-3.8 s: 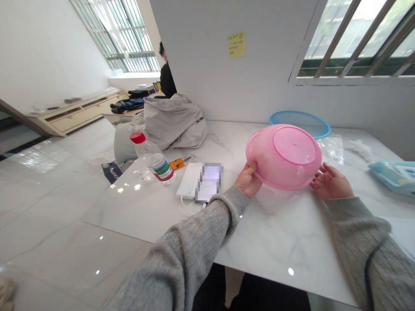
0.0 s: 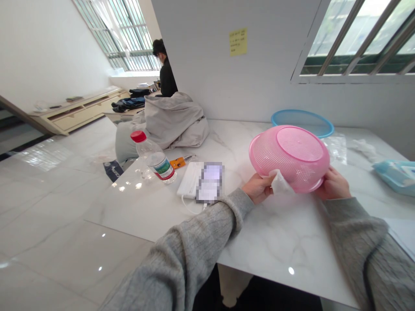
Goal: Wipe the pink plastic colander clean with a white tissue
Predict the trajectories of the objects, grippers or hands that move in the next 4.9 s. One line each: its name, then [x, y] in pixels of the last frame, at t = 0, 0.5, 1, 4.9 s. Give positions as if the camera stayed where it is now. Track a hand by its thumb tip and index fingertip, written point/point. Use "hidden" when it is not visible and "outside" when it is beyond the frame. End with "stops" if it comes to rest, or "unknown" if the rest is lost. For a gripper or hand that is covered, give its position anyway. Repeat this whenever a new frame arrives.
pink plastic colander: [290, 158] [280, 149] [284, 143] [284, 156]
white tissue: [281, 183] [284, 183] [293, 185] [292, 203]
left hand: [281, 177]/[282, 173] [284, 177]/[283, 175] [289, 187]/[288, 175] [299, 202]/[303, 191]
right hand: [314, 165]/[315, 158] [307, 168]/[301, 164] [294, 180]/[290, 174] [292, 178]/[292, 176]

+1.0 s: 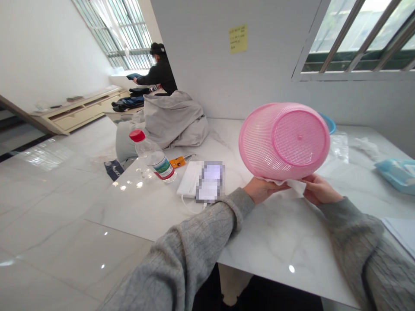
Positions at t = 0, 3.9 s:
pink plastic colander: [284, 142] [285, 155]
white tissue: [293, 185] [292, 202]
left hand: [290, 186]/[288, 175] [300, 201]/[304, 190]

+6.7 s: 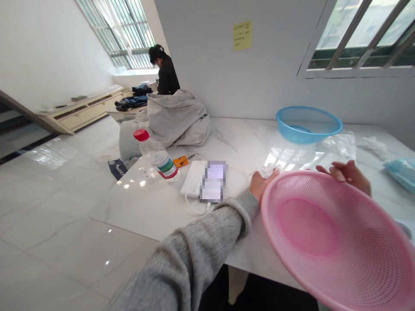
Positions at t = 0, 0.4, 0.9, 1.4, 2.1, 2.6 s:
pink plastic colander: [334, 238] [345, 233] [352, 232] [359, 230] [363, 254] [358, 241]
white tissue: [268, 173] [269, 173] [274, 174] [280, 175] [278, 173] hidden

